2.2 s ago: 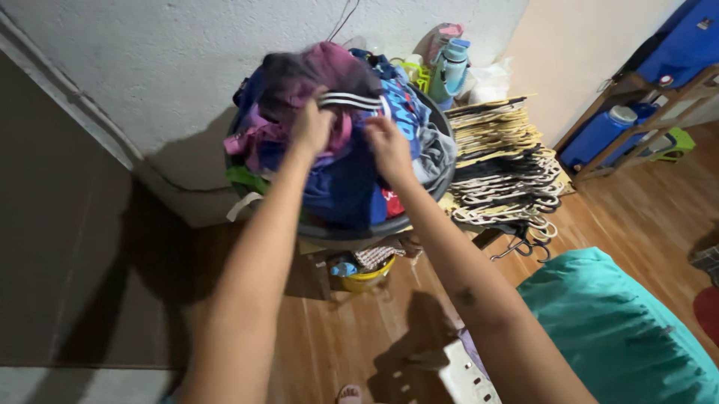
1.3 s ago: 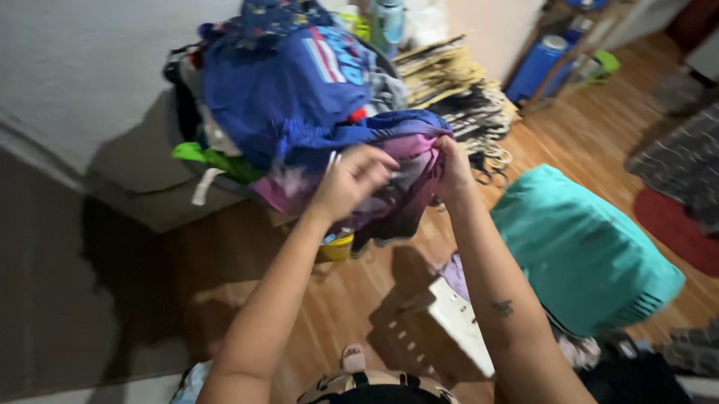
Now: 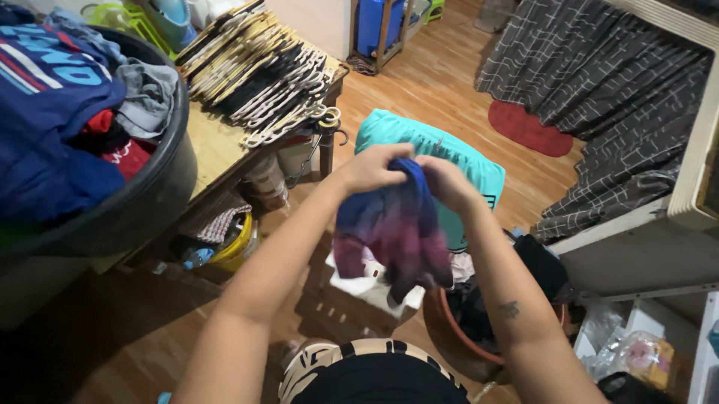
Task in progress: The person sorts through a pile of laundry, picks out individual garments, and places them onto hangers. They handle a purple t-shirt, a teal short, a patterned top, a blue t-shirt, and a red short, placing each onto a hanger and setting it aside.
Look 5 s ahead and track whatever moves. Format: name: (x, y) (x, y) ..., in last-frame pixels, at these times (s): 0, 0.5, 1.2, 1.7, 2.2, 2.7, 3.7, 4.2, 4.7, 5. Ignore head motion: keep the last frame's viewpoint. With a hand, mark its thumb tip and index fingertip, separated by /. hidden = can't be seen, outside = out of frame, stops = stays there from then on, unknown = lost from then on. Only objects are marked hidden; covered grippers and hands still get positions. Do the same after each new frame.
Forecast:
blue and pink gradient shorts: (395, 227) (346, 236) (357, 210) (347, 206) (352, 214) (360, 217) (383, 203) (366, 188) (360, 195) (363, 222)
left hand: (403, 178)/(405, 167) (358, 188)/(351, 176) (352, 178)/(362, 169) (357, 185)/(358, 182) (377, 177)/(375, 170) (379, 190)/(373, 182) (374, 164)/(379, 164) (365, 143)/(377, 142) (370, 168)/(366, 164) (370, 186)/(366, 200)
right hand: (422, 161)/(412, 166) (382, 204)/(369, 203) (389, 189)/(388, 187) (375, 190)/(373, 184) (374, 209)/(363, 200) (387, 186)/(378, 190) (413, 158)/(416, 151) (382, 196)/(383, 197) (389, 166)/(383, 158) (367, 174)/(365, 156)

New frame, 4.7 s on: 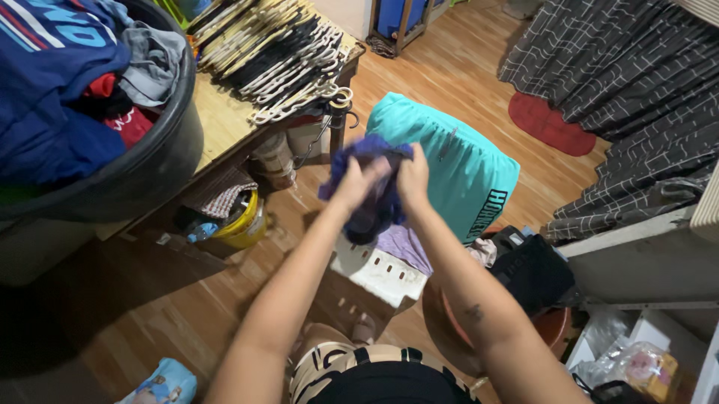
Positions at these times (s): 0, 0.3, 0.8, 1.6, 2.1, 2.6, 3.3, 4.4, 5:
blue and pink gradient shorts: (371, 189) (372, 216) (370, 223) (369, 234) (382, 204) (356, 199) (339, 180) (386, 170) (403, 169)
left hand: (383, 162)/(380, 157) (382, 179)/(377, 193) (395, 175)/(392, 184) (377, 156)/(387, 167) (343, 194)/(350, 197) (272, 159)/(279, 156) (341, 138)/(345, 137) (385, 157)/(394, 154) (404, 195)/(417, 187)
right hand: (404, 161)/(398, 152) (379, 167)/(379, 149) (386, 184)/(385, 172) (372, 190)/(377, 163) (418, 160)/(406, 158) (453, 174)/(439, 161) (346, 142)/(336, 141) (402, 143)/(398, 136) (410, 146)/(398, 145)

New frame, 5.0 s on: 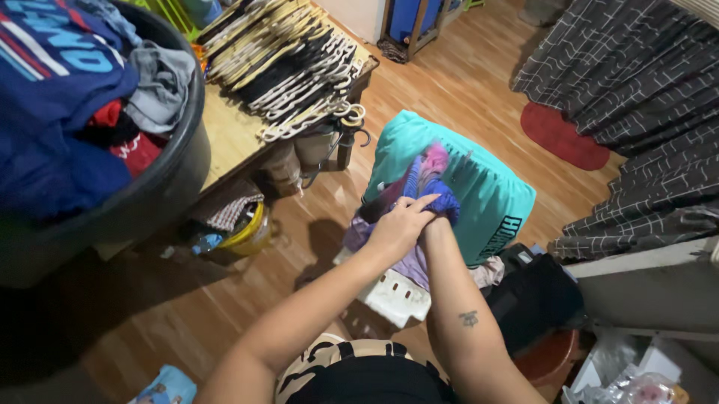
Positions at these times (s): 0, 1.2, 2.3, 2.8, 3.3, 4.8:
blue and pink gradient shorts: (418, 193) (404, 239) (380, 229) (359, 196) (321, 93) (302, 118)
left hand: (420, 224)/(434, 217) (389, 190)/(399, 185) (303, 165)/(309, 166) (305, 154)/(316, 158) outside (279, 34)/(280, 39)
right hand: (424, 166)/(411, 165) (418, 230)/(410, 224) (427, 220)/(438, 216) (433, 185)/(434, 179) (385, 5)/outside outside

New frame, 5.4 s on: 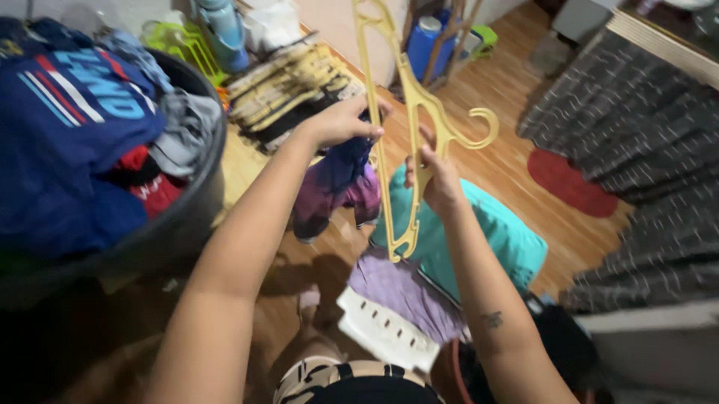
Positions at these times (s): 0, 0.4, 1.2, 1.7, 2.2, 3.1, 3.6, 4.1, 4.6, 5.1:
blue and pink gradient shorts: (339, 185) (377, 214) (383, 247) (385, 251) (416, 166) (414, 193) (391, 267) (444, 226) (463, 225) (463, 225)
yellow plastic hanger: (413, 129) (486, 210) (482, 281) (480, 280) (505, 214) (464, 181) (404, 206) (489, 147) hidden hidden
left hand: (381, 133)/(389, 112) (394, 151)/(409, 133) (409, 182)/(410, 183) (409, 194)/(412, 192) (404, 258)/(401, 248) (410, 293)/(404, 289) (402, 268)/(401, 261) (368, 217)/(371, 217) (374, 212)/(373, 211) (220, 174)/(217, 166)
right hand: (424, 148)/(419, 127) (528, 214)/(496, 201) (521, 279)/(487, 273) (514, 275)/(482, 268) (545, 229)/(512, 208) (486, 175)/(469, 169) (416, 234)/(412, 223) (511, 176)/(514, 173) (449, 211)/(450, 199) (269, 177)/(262, 170)

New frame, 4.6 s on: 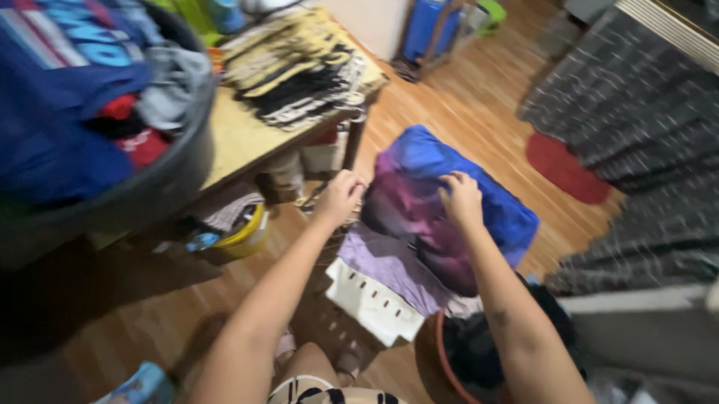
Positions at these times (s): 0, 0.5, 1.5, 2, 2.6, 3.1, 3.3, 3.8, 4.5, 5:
blue shirt with ISLAND print: (67, 95) (67, 95) (67, 95) (89, 87) (154, 142) (287, 212) (288, 220) (364, 238) (360, 236) (323, 216)
navy patterned garment: hidden outside (95, 10) (169, 139) (157, 137) (145, 136) stops
left hand: (362, 186)/(362, 185) (202, 134)/(199, 125) (79, 149)/(43, 107) outside (48, 175)/(81, 182) (149, 259)/(191, 259) (244, 220)/(236, 195) (327, 205)/(316, 180) (343, 196)/(342, 182) (281, 170)/(281, 183)
right hand: (440, 191)/(442, 179) (256, 143)/(249, 135) outside (198, 142)/(200, 140) (142, 138)/(125, 145) (230, 199)/(226, 198) (262, 229)/(256, 212) (352, 208)/(347, 192) (359, 209)/(363, 198) (354, 193)/(353, 184)

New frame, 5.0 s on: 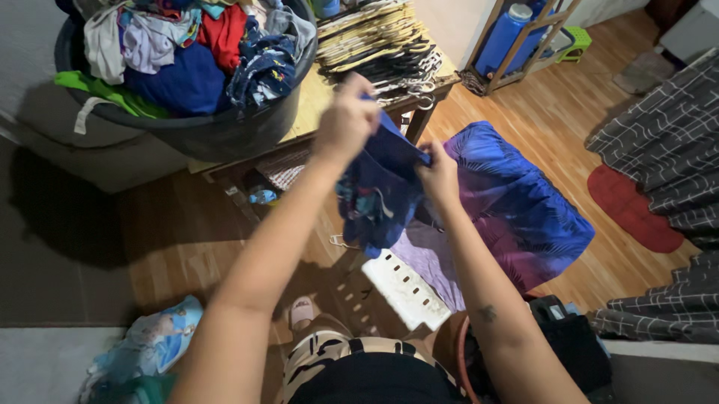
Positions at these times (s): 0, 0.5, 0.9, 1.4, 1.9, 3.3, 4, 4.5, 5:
blue shirt with ISLAND print: (380, 189) (371, 197) (368, 191) (383, 147) (373, 115) (364, 108) (387, 127) (425, 136) (433, 151)
black plastic hanger: (365, 2) (365, 2) (365, 2) (365, 2) (365, 2) outside (461, 98) (462, 85) (461, 112)
left hand: (374, 116)/(371, 127) (313, 161)/(322, 129) (314, 144)/(326, 139) (359, 68)/(373, 66) (361, 88)/(371, 83) (350, 98)/(364, 92) (402, 98)/(410, 87) (412, 69)/(422, 66) (408, 98)/(425, 95)
right hand: (420, 163)/(422, 154) (441, 179)/(433, 171) (452, 184)/(428, 166) (448, 106)/(435, 89) (397, 52)/(398, 49) outside (488, 82)/(470, 96) (498, 84)/(475, 108) (478, 105)/(475, 122)

